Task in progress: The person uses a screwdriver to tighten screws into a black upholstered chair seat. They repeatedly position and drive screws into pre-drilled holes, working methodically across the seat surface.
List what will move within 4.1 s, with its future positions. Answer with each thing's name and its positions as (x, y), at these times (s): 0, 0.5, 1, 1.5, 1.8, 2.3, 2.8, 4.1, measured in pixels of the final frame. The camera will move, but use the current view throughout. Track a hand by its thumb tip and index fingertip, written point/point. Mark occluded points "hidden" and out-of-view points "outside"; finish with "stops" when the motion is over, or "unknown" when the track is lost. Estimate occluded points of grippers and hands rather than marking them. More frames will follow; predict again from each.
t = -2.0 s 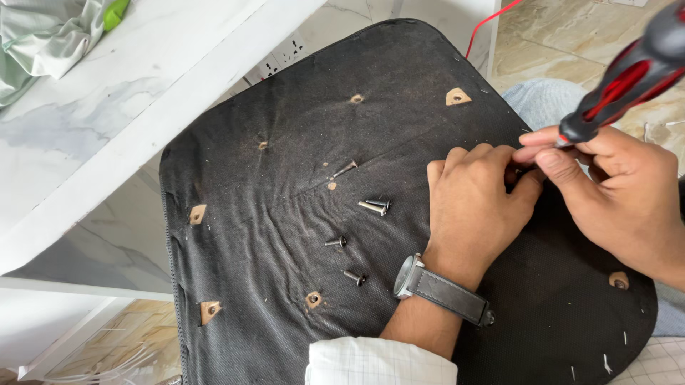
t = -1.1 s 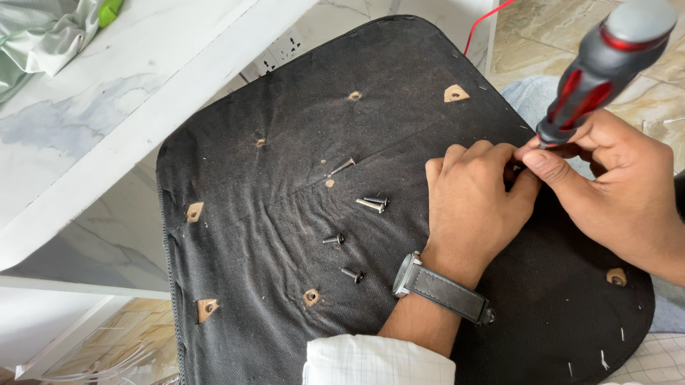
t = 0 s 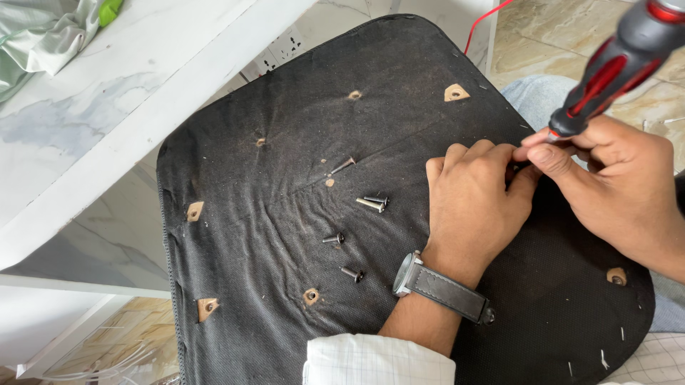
red and black screwdriver: (573, 117) (572, 111) (571, 102) (560, 105) (561, 111) (571, 100) (569, 103) (568, 112)
right hand: (535, 149)/(533, 139) (536, 149)/(531, 137) (544, 143)/(532, 136) (542, 146)/(530, 139) (536, 150)/(536, 134) (551, 140)/(532, 134) (549, 144)/(532, 137) (539, 148)/(537, 140)

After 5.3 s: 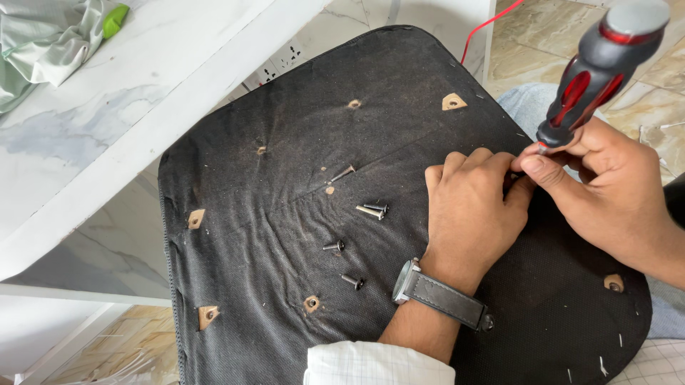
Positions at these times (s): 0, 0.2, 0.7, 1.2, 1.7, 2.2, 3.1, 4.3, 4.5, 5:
red and black screwdriver: (559, 127) (552, 118) (553, 118) (561, 121) (560, 127) (575, 122) (558, 121) (569, 112) (568, 132) (573, 107)
right hand: (530, 162)/(530, 149) (536, 155)/(521, 145) (535, 155)/(519, 144) (535, 156)/(530, 143) (533, 159)/(534, 146) (538, 152)/(541, 143) (534, 154)/(529, 146) (543, 149)/(536, 143) (531, 164)/(543, 150) (542, 145)/(525, 141)

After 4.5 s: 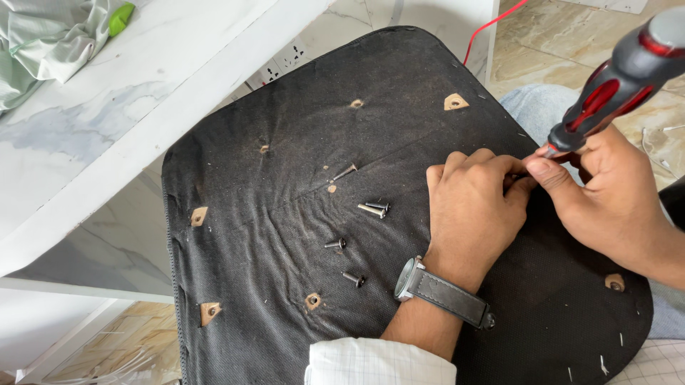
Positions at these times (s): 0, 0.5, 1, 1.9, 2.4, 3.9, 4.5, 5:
red and black screwdriver: (569, 133) (575, 108) (572, 100) (555, 126) (578, 118) (571, 129) (559, 132) (569, 127)
left hand: (530, 180)/(522, 171) (535, 177)/(516, 178) (531, 177)/(516, 176) (530, 179)/(516, 178) (536, 180)/(519, 178) (536, 185)/(516, 179) (540, 177)/(515, 180) (546, 178)/(519, 181)
right hand: (532, 165)/(545, 150) (544, 146)/(526, 142) (547, 144)/(527, 143) (534, 161)/(524, 153) (543, 153)/(530, 143) (555, 155)/(528, 152) (536, 160)/(529, 144) (555, 155)/(530, 149)

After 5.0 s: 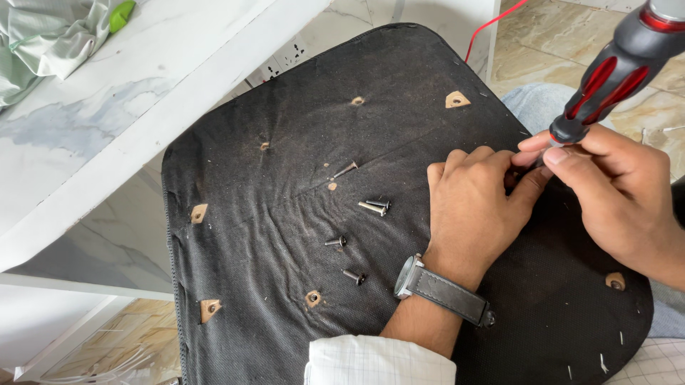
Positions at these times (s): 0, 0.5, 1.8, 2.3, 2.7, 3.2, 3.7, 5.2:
red and black screwdriver: (573, 124) (565, 110) (568, 125) (572, 125) (567, 129) (574, 121) (577, 130) (565, 119)
left hand: (548, 175)/(520, 178) (540, 174)/(517, 179) (535, 175)/(521, 174) (533, 176)/(524, 171) (534, 177)/(518, 175) (531, 177)/(523, 173) (532, 178)/(524, 172) (536, 176)/(517, 177)
right hand: (558, 152)/(532, 146) (543, 147)/(533, 138) (538, 159)/(542, 148) (533, 159)/(546, 146) (537, 157)/(537, 148) (533, 155)/(550, 142) (539, 158)/(548, 144) (546, 154)/(533, 142)

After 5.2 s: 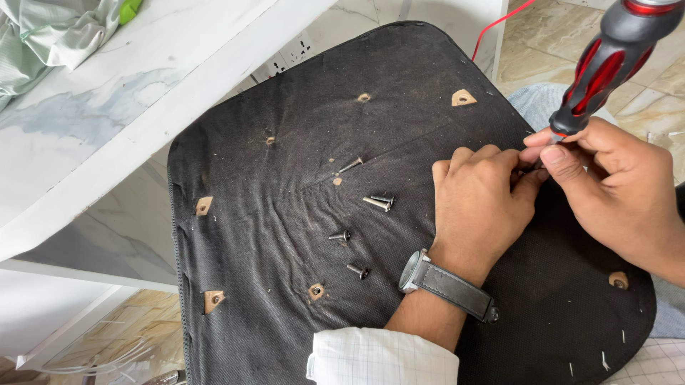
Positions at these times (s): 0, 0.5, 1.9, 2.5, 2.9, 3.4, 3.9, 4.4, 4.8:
red and black screwdriver: (570, 117) (566, 114) (487, 140) (478, 151) (492, 145) (521, 141) (549, 136) (552, 127) (563, 134)
long silver screw: (377, 204) (377, 204) (383, 202) (390, 212) (438, 213) (447, 209) (463, 207) (471, 209) (464, 209)
left hand: (541, 174)/(521, 175) (542, 171)/(521, 173) (385, 210)/(379, 187) (387, 218)/(383, 201) (439, 215)/(431, 210) (453, 217)/(439, 197) (459, 221)/(455, 209) (470, 219)/(464, 213) (464, 215)/(456, 213)
right hand: (551, 151)/(538, 140) (546, 149)/(533, 142) (475, 182)/(467, 181) (454, 197)/(452, 199) (465, 188)/(460, 184) (478, 180)/(471, 177) (496, 168)/(479, 180) (499, 159)/(483, 173) (509, 166)/(493, 175)

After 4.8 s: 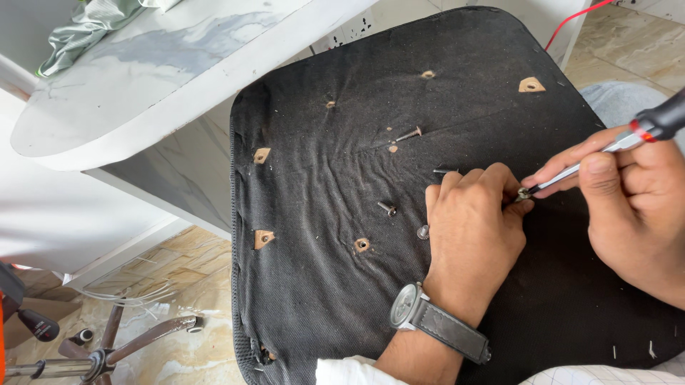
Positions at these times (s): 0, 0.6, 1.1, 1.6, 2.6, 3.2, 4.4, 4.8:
red and black screwdriver: (655, 124) (636, 126) (636, 128) (637, 125) (639, 129) (628, 121) (626, 134) (607, 119)
long silver screw: (520, 197) (529, 207) (519, 199) (518, 203) (515, 197) (520, 211) (511, 205) (501, 206)
left hand: (521, 201)/(514, 198) (543, 217)/(523, 203) (520, 207)/(517, 199) (516, 212)/(509, 204) (515, 208)/(508, 198) (529, 225)/(518, 216) (519, 217)/(506, 203) (500, 213)/(499, 207)
right hand: (590, 151)/(565, 162) (571, 158)/(563, 160) (570, 163)/(562, 163) (571, 158)/(562, 159) (566, 156)/(559, 156) (565, 159)/(567, 158) (561, 164)/(559, 157) (551, 159)/(547, 157)

